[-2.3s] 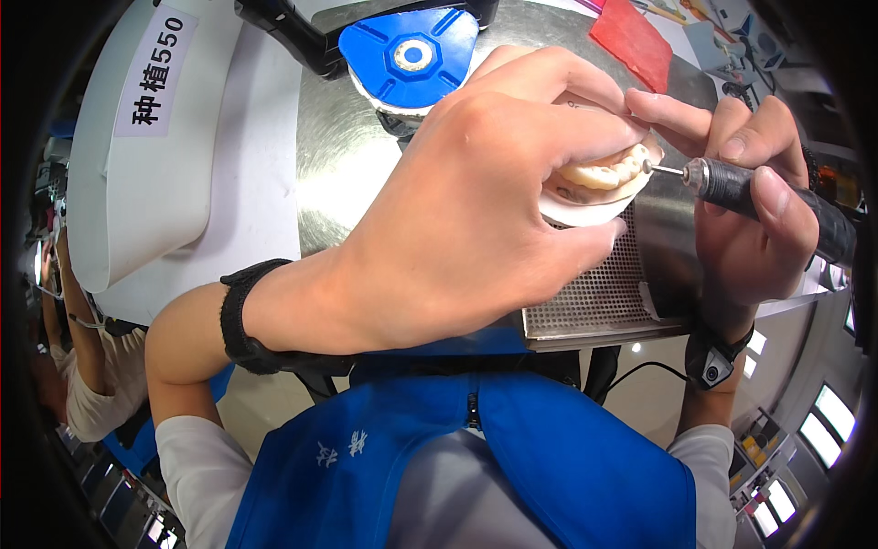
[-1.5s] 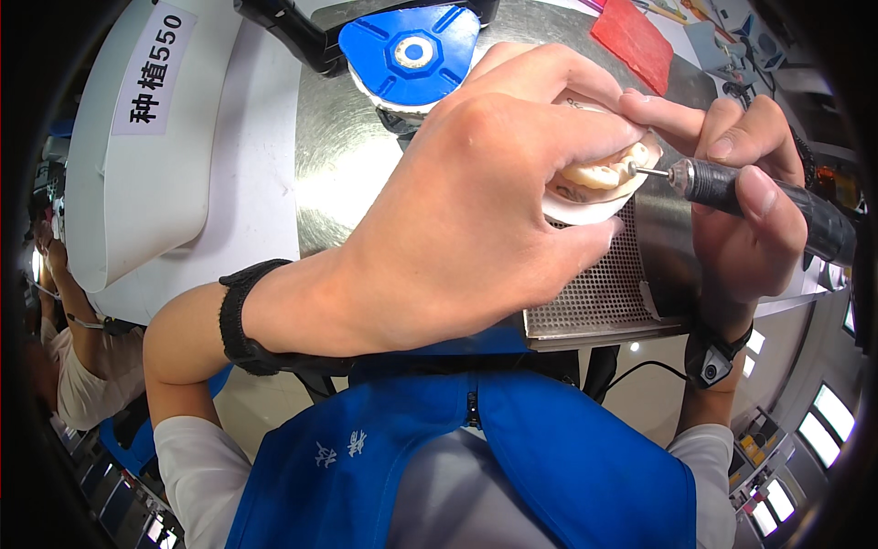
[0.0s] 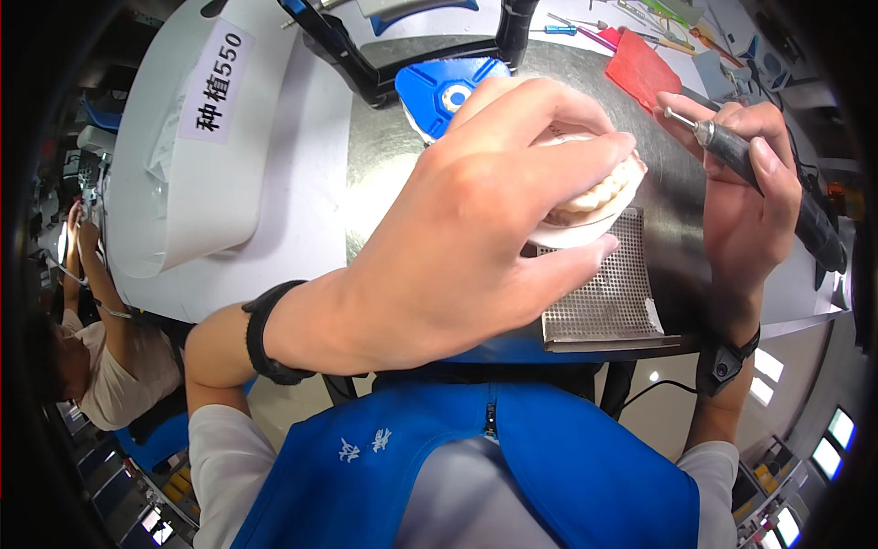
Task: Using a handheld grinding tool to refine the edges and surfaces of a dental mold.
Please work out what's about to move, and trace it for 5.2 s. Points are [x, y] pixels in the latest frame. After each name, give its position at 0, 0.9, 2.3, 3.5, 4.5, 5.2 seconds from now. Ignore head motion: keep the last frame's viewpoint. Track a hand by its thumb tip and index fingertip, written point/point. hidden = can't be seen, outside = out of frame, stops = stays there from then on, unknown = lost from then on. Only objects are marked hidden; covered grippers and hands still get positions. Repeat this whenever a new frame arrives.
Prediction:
lower dental cast: [587, 195] [487, 88] [472, 93] stops
handheld rotary grinder: [768, 178] [710, 196] [685, 112] stops
red articulating paper: [642, 71] [642, 71] [642, 71] [642, 71] [642, 71] [650, 20]
dental articulator with upper cast: [439, 69] [439, 69] [463, 80] [462, 164] hidden [445, 58]
left hand: [575, 241]/[627, 156] [507, 127]/[499, 31] [422, 42]/outside [470, 257]/[445, 207] [485, 215]/[460, 175] [512, 212]/[497, 192]
right hand: [761, 148]/[723, 131] [660, 170]/[655, 134] [797, 249]/[792, 222] [627, 126]/[555, 61] [646, 25]/[611, 11] [666, 18]/[665, 19]

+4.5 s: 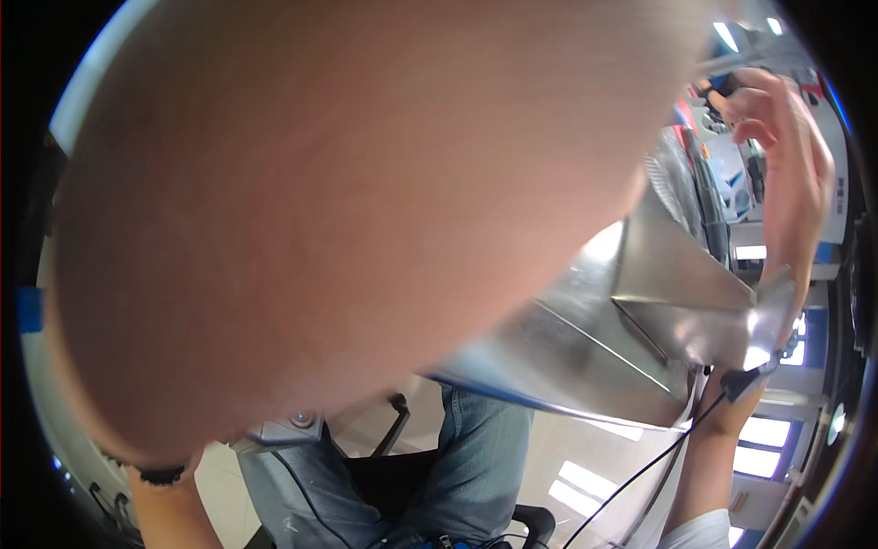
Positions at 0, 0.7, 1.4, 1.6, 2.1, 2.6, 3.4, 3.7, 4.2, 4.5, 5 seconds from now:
red articulating paper: [685, 124] [682, 134] [676, 28] [644, 2] [705, 30] [705, 30] [705, 30] [705, 30] [705, 30] [698, 27] [664, 126]
dental articulator with upper cast: hidden outside hidden outside [688, 16] [689, 70] [691, 36] [694, 29] [686, 19] [683, 24] [691, 28]
left hand: [570, 152]/[584, 70] [744, 110]/[698, 90] unknown
right hand: [779, 95]/[740, 79] [699, 138]/[696, 140] [748, 56]/[710, 36] [745, 63]/[688, 47] [805, 93]/[768, 62] [798, 124]/[752, 110] [797, 125]/[754, 110] [824, 128]/[787, 113] [809, 105]/[765, 75] unknown

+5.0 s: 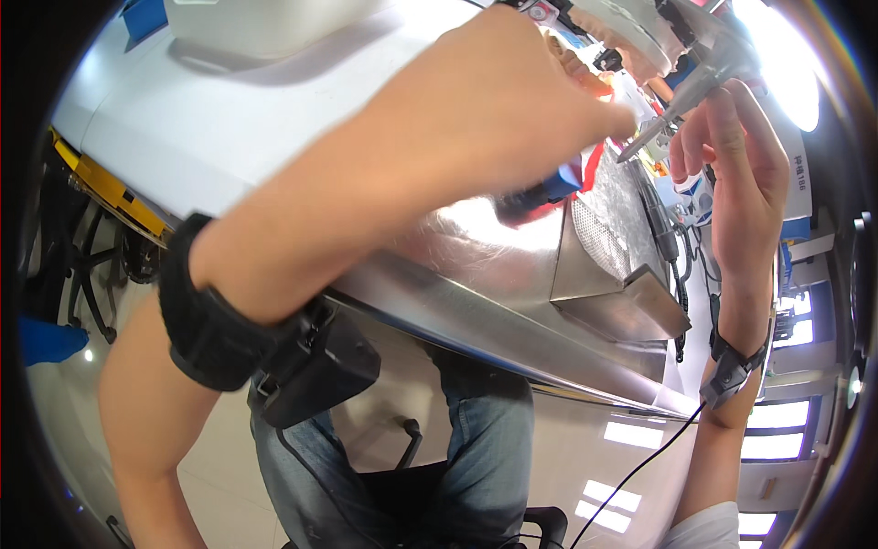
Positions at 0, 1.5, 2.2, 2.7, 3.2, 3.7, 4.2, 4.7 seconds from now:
red articulating paper: [593, 162] [614, 99] [579, 195] [643, 130] [584, 109] [590, 107] stops
dental articulator with upper cast: [610, 75] [577, 125] [608, 92] [628, 84] [594, 102] [592, 124] [586, 135] [600, 125]
left hand: [613, 149]/[553, 138] [600, 40]/[602, 88] [567, 151]/[530, 135] [637, 98]/[615, 115] [553, 53]/[557, 92] [554, 58]/[571, 98] [598, 68]/[593, 89] [548, 76]/[555, 91]
right hand: [725, 94]/[696, 123] [744, 76]/[704, 52] [732, 74]/[692, 83] [728, 53]/[691, 76] [662, 140]/[637, 135] [667, 142]/[636, 127] [680, 139]/[642, 126] [691, 139]/[661, 133]

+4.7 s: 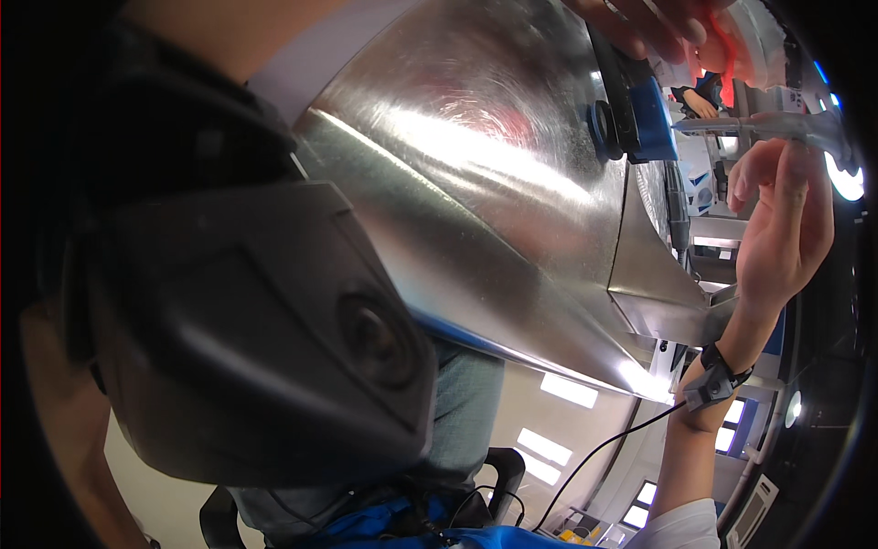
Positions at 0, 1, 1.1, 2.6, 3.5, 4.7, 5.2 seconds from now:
lower dental cast: [674, 24] [674, 24] [674, 24] [674, 24] [674, 24] [700, 45] [698, 86]
handheld rotary grinder: [674, 199] [674, 199] [674, 199] [674, 199] [674, 199] [742, 294] [838, 192]
red articulating paper: [720, 52] [725, 53] [727, 49] outside hidden hidden hidden
dental articulator with upper cast: [693, 75] [711, 80] [712, 77] hidden hidden hidden hidden

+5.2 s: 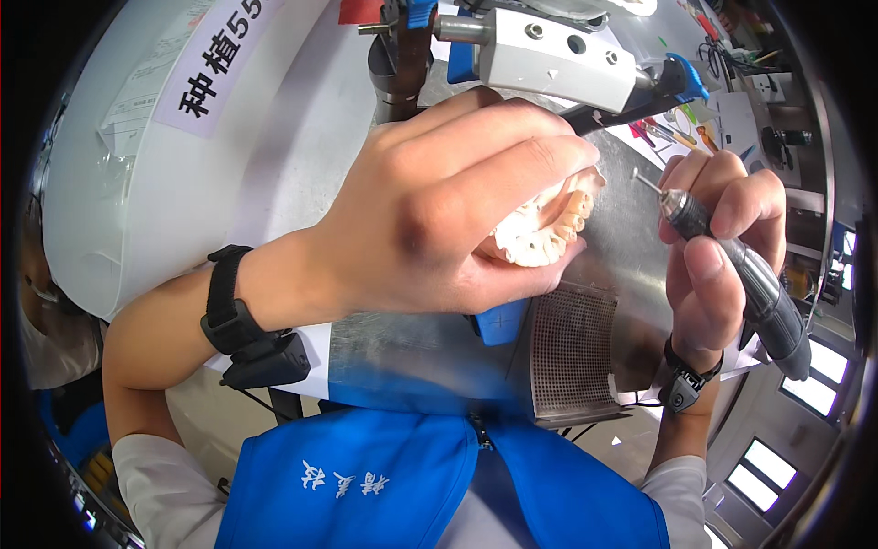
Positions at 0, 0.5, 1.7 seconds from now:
handheld rotary grinder: [741, 274] [691, 259] [687, 261]
right hand: [703, 270]/[714, 213] [696, 291]/[673, 208] [683, 264]/[660, 195]

